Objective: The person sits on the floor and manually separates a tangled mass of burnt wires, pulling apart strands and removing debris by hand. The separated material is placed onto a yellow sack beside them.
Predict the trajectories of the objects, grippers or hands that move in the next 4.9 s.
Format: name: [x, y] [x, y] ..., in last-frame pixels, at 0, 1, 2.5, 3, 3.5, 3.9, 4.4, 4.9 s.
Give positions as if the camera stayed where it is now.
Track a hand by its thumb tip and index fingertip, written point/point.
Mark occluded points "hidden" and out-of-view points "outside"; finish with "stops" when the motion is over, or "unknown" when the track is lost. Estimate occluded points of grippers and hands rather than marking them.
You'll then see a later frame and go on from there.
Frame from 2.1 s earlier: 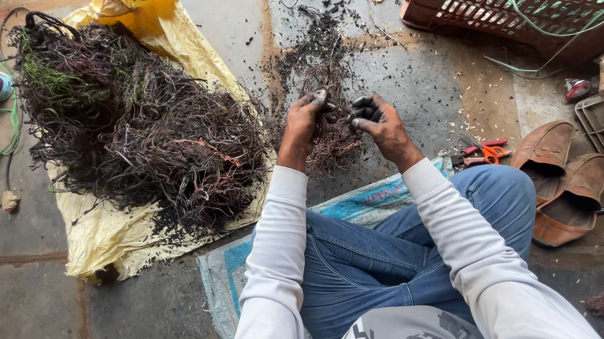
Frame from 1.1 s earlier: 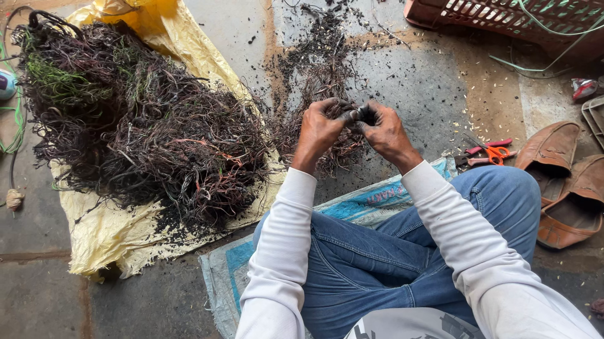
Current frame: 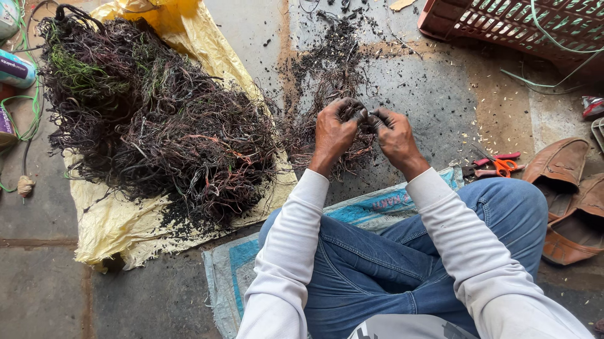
left hand: [359, 112]/[359, 108] [344, 101]/[343, 99] [349, 103]/[347, 99] [349, 102]/[348, 100] [342, 98]/[342, 96] [343, 99]/[343, 96] [347, 102]/[345, 97] [348, 101]/[347, 97]
right hand: [370, 118]/[363, 121] [381, 120]/[377, 120] [376, 117]/[375, 116] [379, 114]/[378, 114] [373, 121]/[372, 112] [377, 116]/[373, 116] [388, 106]/[374, 112] [363, 122]/[365, 118]

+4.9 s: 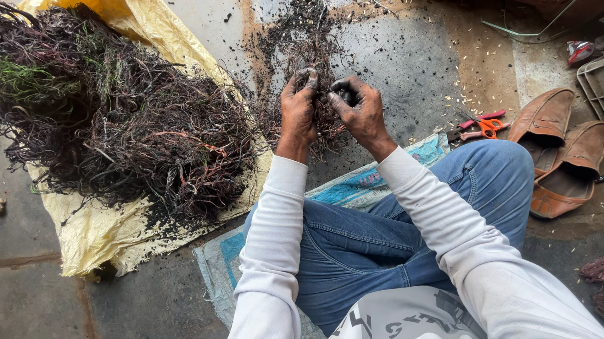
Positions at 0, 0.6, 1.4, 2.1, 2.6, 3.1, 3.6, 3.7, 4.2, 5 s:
small tangled bunch of burnt copper wire: [324, 104] [317, 100] [316, 97] [316, 108] [313, 109] [304, 92] [296, 76] [299, 79] [306, 98] [309, 87]
left hand: [314, 75]/[314, 71] [308, 80]/[301, 73] [323, 90]/[321, 78] [315, 105]/[295, 82] [308, 103]/[286, 79] [296, 66]/[294, 62] [298, 63]/[299, 67] [294, 57]/[297, 61] [278, 75]/[286, 71] [288, 59]/[294, 60]
right hand: [332, 97]/[333, 92] [349, 82]/[343, 86] [335, 96]/[327, 85] [334, 102]/[328, 94] [321, 129]/[311, 107] [311, 91]/[311, 89] [310, 79]/[310, 76] [311, 85]/[308, 77] [336, 98]/[330, 88] [338, 79]/[335, 74]

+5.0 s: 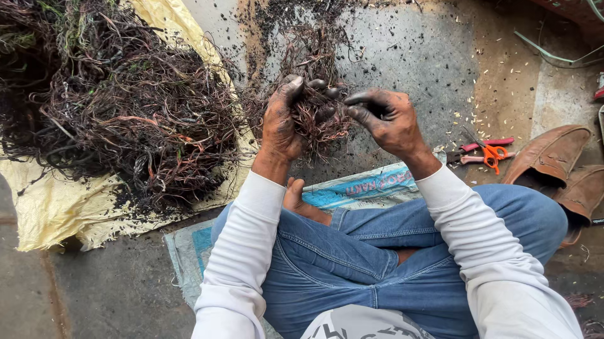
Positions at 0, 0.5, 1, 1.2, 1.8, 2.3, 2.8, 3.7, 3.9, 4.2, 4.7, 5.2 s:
small tangled bunch of burnt copper wire: [316, 115] [325, 117] [325, 115] [325, 114] [328, 116] [332, 117] [330, 118] [333, 122] [336, 116] [344, 116] [346, 114] [347, 109]
left hand: [296, 79]/[302, 79] [315, 86]/[319, 88] [310, 86]/[312, 87] [307, 84]/[308, 85] [314, 87]/[317, 90] [319, 87]/[322, 92] [317, 87]/[321, 93] [318, 99]/[325, 93] [339, 110]/[345, 97] [351, 119]/[351, 104] [351, 113]/[353, 105] [357, 110]/[358, 105]
right hand: [351, 110]/[349, 103] [360, 98]/[359, 99] [381, 85]/[360, 97] [369, 105]/[362, 96] [366, 104]/[383, 86] [364, 123]/[369, 70] [355, 116]/[357, 80] [357, 121]/[358, 110] [365, 116]/[363, 106] [365, 111]/[361, 98] [368, 108]/[364, 101] [376, 97]/[378, 88]

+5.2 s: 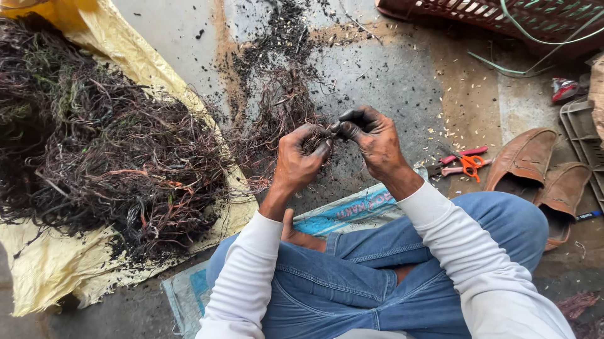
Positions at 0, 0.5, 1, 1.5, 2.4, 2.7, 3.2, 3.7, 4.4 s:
right hand: [342, 127]/[343, 119] [347, 126]/[343, 107] [340, 145]/[336, 131] [347, 142]/[339, 129] [335, 141]/[337, 129] [336, 143]/[338, 131] [338, 142]/[340, 130] [339, 134]/[337, 131] [380, 90]/[380, 77]

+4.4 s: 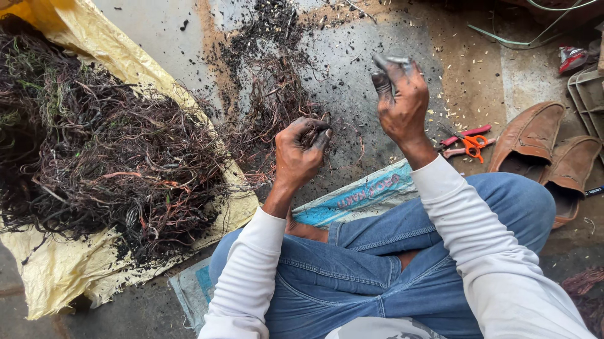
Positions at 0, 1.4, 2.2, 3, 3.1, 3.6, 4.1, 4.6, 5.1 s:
small tangled bunch of burnt copper wire: [312, 137] [309, 135] [311, 136] [311, 136] [308, 137] [303, 146] [299, 141] [294, 133] [307, 138]
left hand: [326, 131]/[326, 125] [307, 120]/[309, 119] [305, 121]/[302, 121] [298, 119]/[298, 121] [294, 120]/[295, 119] [296, 133]/[292, 116] [282, 129]/[282, 109] [304, 127]/[298, 113] [318, 136]/[321, 118]
right hand: [377, 71]/[376, 57] [333, 129]/[328, 121] [344, 111]/[343, 100] [342, 116]/[332, 109] [334, 121]/[324, 114] [316, 146]/[312, 136] [320, 140]/[324, 134] [324, 134]/[327, 129] [324, 134]/[329, 130]

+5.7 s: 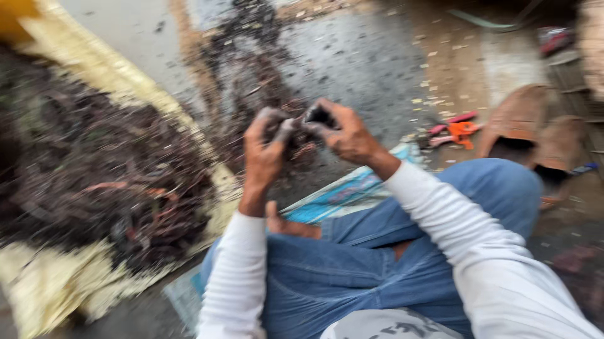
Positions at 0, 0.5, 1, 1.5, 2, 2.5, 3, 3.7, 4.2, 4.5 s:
small tangled bunch of burnt copper wire: [294, 135] [290, 136] [284, 128] [293, 131] [301, 130] [295, 128] [299, 131] [296, 129] [278, 128] [289, 125]
left hand: [290, 121]/[291, 123] [284, 114]/[286, 111] [288, 123]/[292, 110] [300, 123]/[298, 120] [300, 118]/[304, 122] [288, 109]/[293, 115] [294, 117]/[298, 118] [295, 116]/[298, 115] [272, 109]/[276, 106] [283, 107]/[291, 106]
right hand: [309, 126]/[309, 115] [305, 134]/[301, 125] [322, 113]/[309, 107] [316, 122]/[307, 115] [318, 119]/[315, 111] [318, 104]/[315, 104] [311, 122]/[302, 111] [323, 117]/[313, 105] [338, 108]/[331, 92] [263, 147]/[254, 132]

